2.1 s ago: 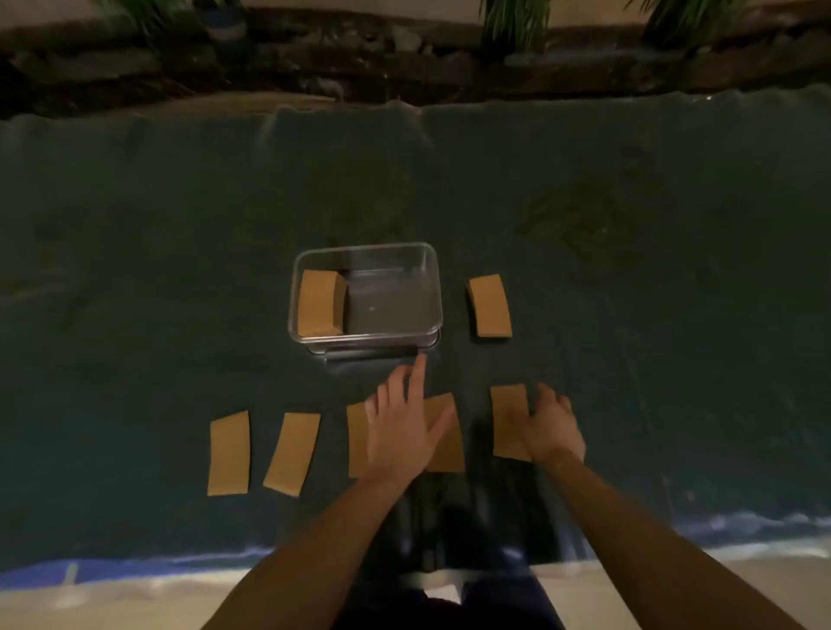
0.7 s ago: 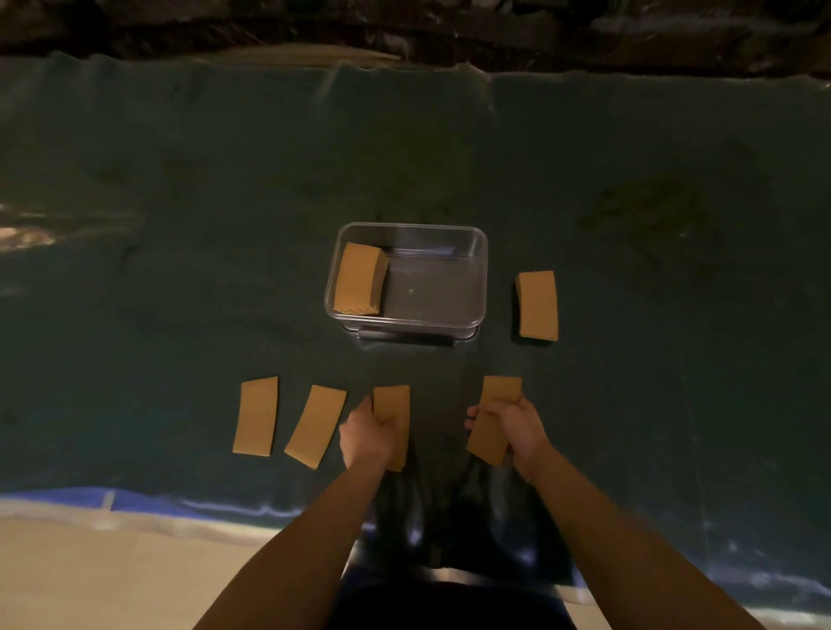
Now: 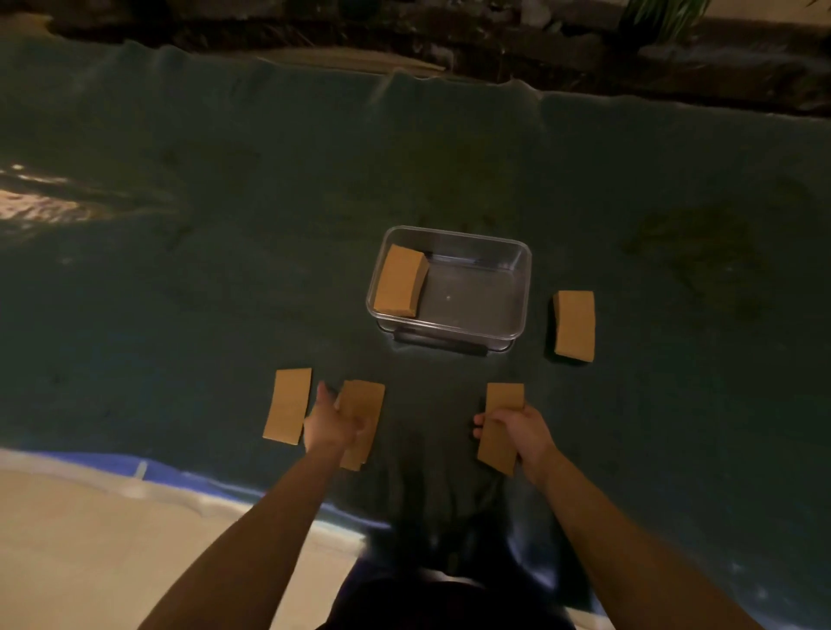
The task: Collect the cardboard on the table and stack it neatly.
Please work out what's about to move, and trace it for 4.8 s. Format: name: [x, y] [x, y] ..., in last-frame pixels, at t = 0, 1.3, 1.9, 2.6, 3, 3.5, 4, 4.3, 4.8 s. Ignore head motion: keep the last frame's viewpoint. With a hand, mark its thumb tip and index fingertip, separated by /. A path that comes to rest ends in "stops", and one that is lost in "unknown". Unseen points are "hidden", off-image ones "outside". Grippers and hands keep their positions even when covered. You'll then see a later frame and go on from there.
brown cardboard pieces: [501, 426] [459, 428] [466, 427] [451, 396] [467, 384] [474, 377] [463, 387] [458, 386] [462, 395]
brown cardboard piece: [288, 405] [288, 405] [288, 405] [288, 405] [291, 405] [302, 405] [445, 389] hidden hidden
left hand: [363, 425]/[331, 394] [464, 485]/[475, 359] [466, 474]/[492, 361] [431, 430]/[431, 348] [295, 384]/[265, 375] [296, 386]/[290, 378] [432, 371]/[426, 361] [448, 363]/[438, 354] [465, 444]/[488, 323]
right hand: [486, 417]/[488, 407] [436, 393]/[420, 397] [456, 366]/[435, 381] [443, 365]/[435, 360] [461, 357]/[457, 349] [467, 351]/[465, 347] [455, 337]/[446, 345] [450, 342]/[435, 347] [454, 335]/[440, 345]

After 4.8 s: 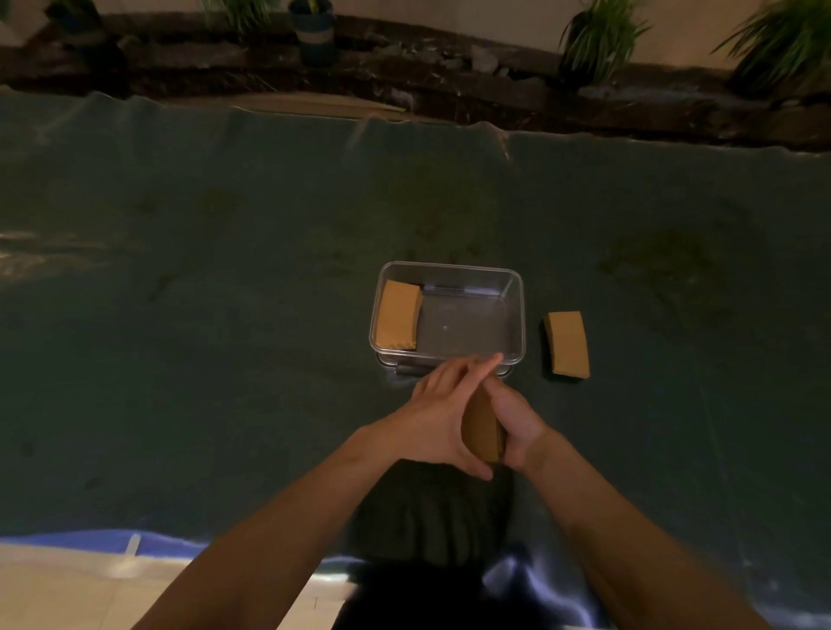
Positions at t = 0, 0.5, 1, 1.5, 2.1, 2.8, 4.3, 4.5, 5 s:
brown cardboard pieces: [482, 423] [491, 419] [514, 429] [583, 411] [668, 406] [606, 347] [569, 347] [581, 358] [588, 393]
left hand: [491, 473]/[501, 350] [493, 467]/[511, 350] [521, 482]/[550, 361] [590, 464]/[621, 357] [679, 459]/[706, 353] [590, 345]/[587, 340] [556, 338]/[547, 340] [568, 356]/[569, 361] [579, 400]/[572, 401]
right hand: [468, 364]/[451, 375] [504, 358]/[463, 374] [530, 359]/[486, 376] [600, 366]/[563, 372] [670, 394]/[657, 389] [622, 342]/[618, 341] [581, 343]/[577, 342] [595, 351]/[590, 349] [593, 404]/[589, 380]

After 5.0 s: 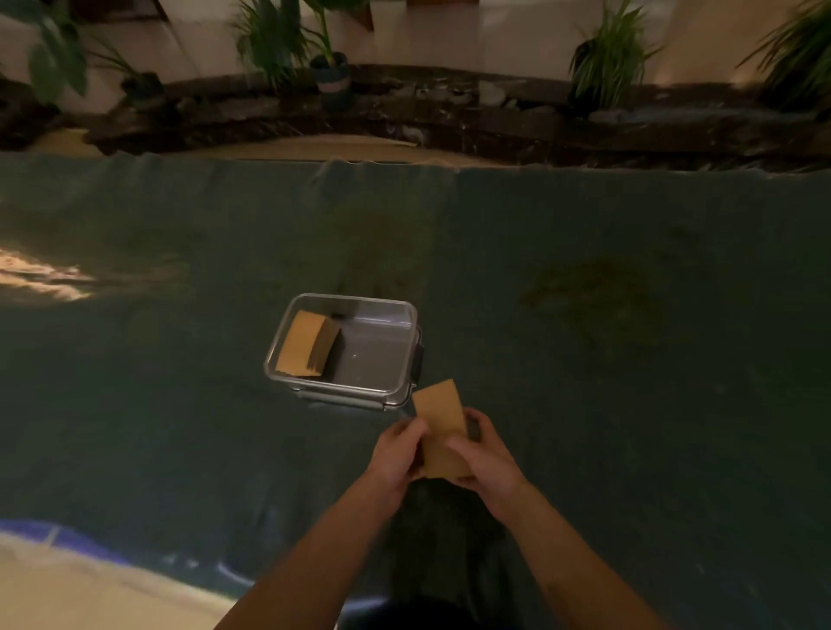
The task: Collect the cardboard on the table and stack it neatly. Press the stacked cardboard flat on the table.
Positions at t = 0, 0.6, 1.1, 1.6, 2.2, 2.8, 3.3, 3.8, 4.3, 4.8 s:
brown cardboard pieces: [441, 427] [324, 456] [282, 480] [302, 474] [308, 481] [307, 485] [304, 479] [304, 480] [297, 485] [279, 479]
left hand: [428, 434]/[430, 434] [308, 482]/[320, 471] [270, 510]/[279, 434] [285, 495]/[298, 449] [292, 510]/[296, 452] [288, 513]/[301, 456] [237, 456]/[244, 430] [268, 470]/[280, 443] [284, 494]/[287, 452] [271, 495]/[275, 464]
right hand: [436, 438]/[451, 414] [291, 493]/[333, 432] [296, 503]/[296, 459] [309, 491]/[313, 460] [307, 492]/[318, 463] [304, 490]/[317, 466] [306, 498]/[319, 464] [306, 501]/[319, 466] [303, 507]/[315, 475] [279, 487]/[288, 458]

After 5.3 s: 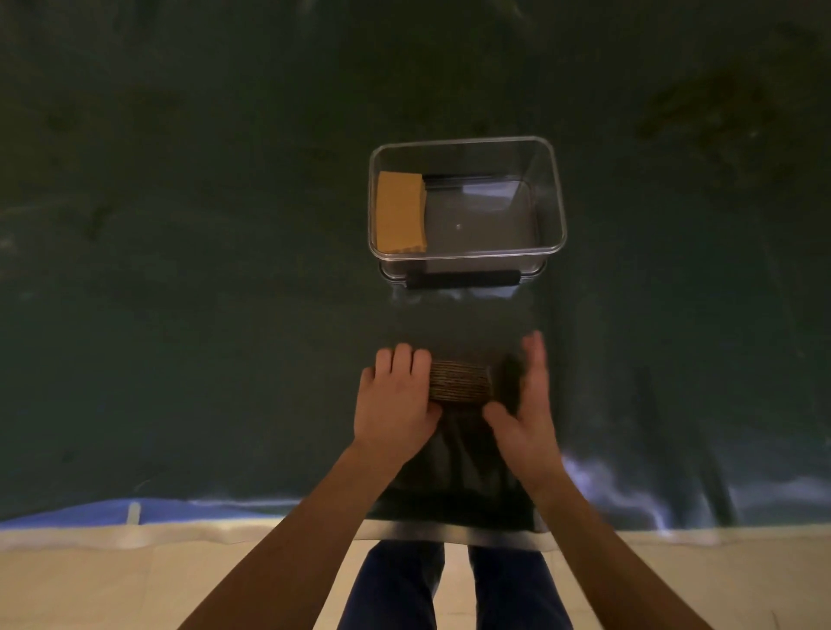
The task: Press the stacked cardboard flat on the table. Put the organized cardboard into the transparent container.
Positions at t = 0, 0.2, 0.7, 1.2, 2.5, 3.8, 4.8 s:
brown cardboard pieces: [449, 382] [449, 382] [448, 383] [436, 383] [422, 383] [544, 191] [550, 126]
left hand: [432, 401]/[420, 366] [429, 400]/[418, 366] [430, 404]/[418, 369] [423, 396]/[418, 364] [414, 395]/[391, 353] [542, 166]/[522, 171] [562, 94]/[515, 126]
right hand: [484, 408]/[531, 336] [462, 427]/[498, 362] [462, 419]/[493, 358] [439, 412]/[441, 368] [428, 406]/[434, 370] [518, 173]/[518, 165] [581, 71]/[563, 96]

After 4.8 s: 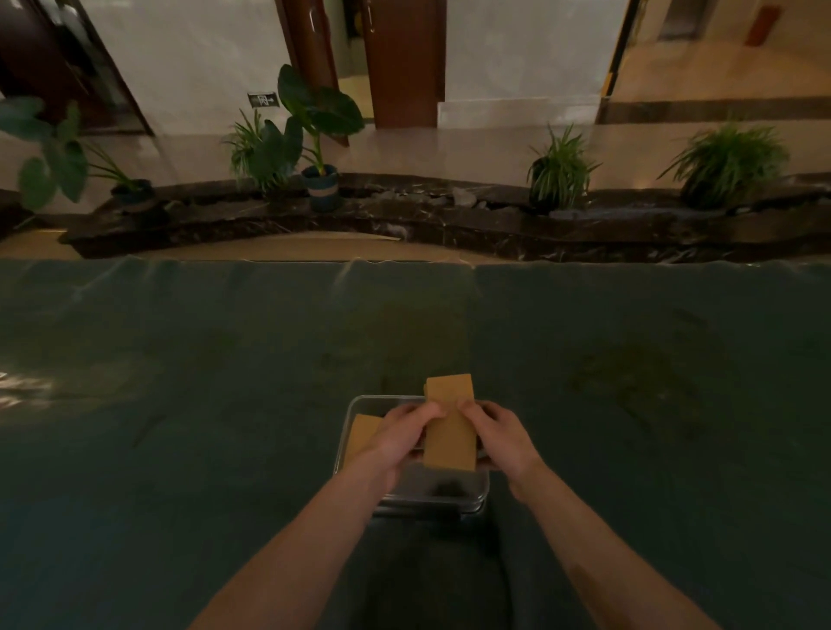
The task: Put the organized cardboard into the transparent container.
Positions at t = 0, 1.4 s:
brown cardboard pieces: [449, 422] [463, 461]
left hand: [451, 408]/[437, 409] [458, 451]/[460, 452]
right hand: [461, 397]/[455, 406] [486, 435]/[482, 433]

